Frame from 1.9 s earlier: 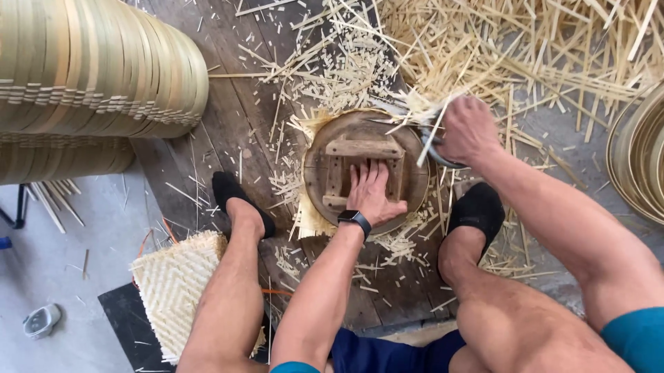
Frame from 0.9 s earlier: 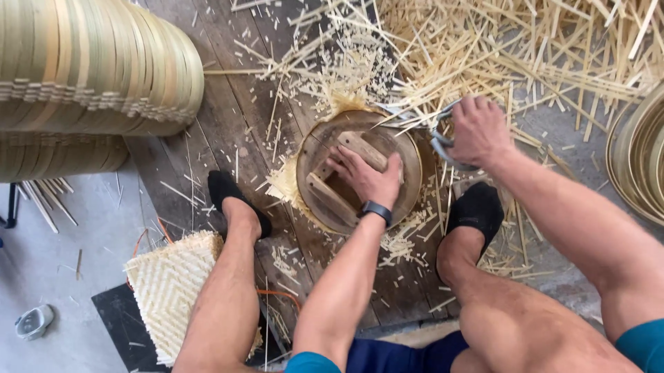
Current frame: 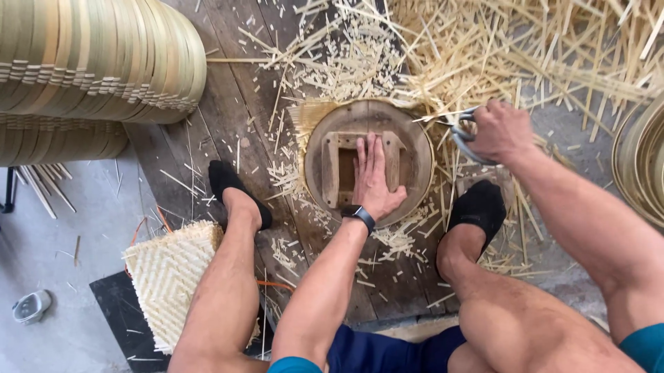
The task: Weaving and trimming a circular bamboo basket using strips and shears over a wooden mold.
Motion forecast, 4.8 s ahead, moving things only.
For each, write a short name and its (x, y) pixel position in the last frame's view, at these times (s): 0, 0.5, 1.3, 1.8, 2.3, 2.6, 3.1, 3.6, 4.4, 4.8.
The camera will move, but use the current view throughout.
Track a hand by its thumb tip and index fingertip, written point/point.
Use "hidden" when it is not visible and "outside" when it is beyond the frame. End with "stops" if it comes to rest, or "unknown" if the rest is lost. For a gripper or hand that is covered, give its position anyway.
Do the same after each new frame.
metal shears: (452, 126) (435, 123) (453, 122) (457, 125) (442, 132) (461, 131) (456, 100) (513, 108) stops
round wooden mold: (368, 164) (375, 166) (371, 162) (375, 169) (378, 172) (373, 171) (373, 174) (385, 185) (376, 177) (378, 177)
round woven bamboo basket: (366, 162) (374, 163) (371, 160) (375, 167) (378, 172) (373, 171) (373, 174) (384, 184) (377, 177) (379, 177)
left hand: (401, 188)/(373, 134) (392, 206)/(395, 147) (412, 184)/(372, 147) (404, 206)/(385, 154) (396, 218)/(391, 161) (381, 226)/(390, 169) (382, 216)/(387, 177) (412, 117)/(405, 119) (335, 138)/(330, 132) (325, 147)/(321, 143)
right hand: (453, 132)/(478, 119) (450, 131)/(476, 108) (462, 129)/(485, 117) (455, 134)/(483, 119) (456, 136)/(478, 116) (469, 138)/(489, 126) (475, 119)/(492, 121) (451, 164)/(456, 163) (433, 184)/(444, 179) (436, 187)/(447, 180)

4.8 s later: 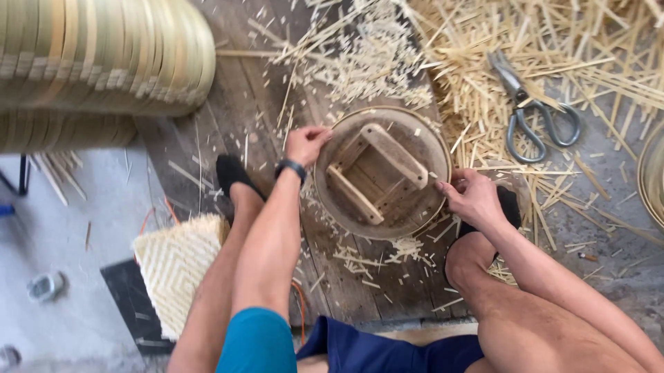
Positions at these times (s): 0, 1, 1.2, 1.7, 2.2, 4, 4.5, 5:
round wooden mold: (381, 173) (382, 157) (379, 154) (419, 163) (435, 159) (369, 155) stops
round woven bamboo basket: (382, 173) (382, 158) (378, 156) (401, 136) (260, 115) hidden hidden hidden
left hand: (327, 139)/(323, 135) (375, 220)/(371, 218) (362, 210)/(351, 204) (379, 208)/(355, 162) (186, 154)/(217, 162) (79, 61)/(79, 67) (35, 68)/(31, 72) unknown
right hand: (439, 185)/(451, 178) (442, 182)/(449, 181) (434, 170)/(455, 149) (446, 125)/(402, 128) (461, 131)/(427, 137) (515, 189)/(516, 200) (458, 222)/(470, 227) (455, 222)/(467, 221)

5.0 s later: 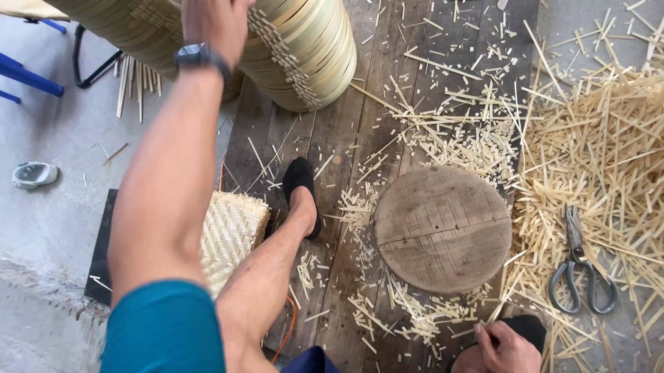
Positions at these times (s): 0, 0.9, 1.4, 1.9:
square woven bamboo mat: (226, 238) (195, 265) (130, 250) (481, 227)
right hand: (477, 328)/(485, 333) (479, 320)/(485, 322) (484, 323)/(485, 327) (524, 254)/(524, 241)

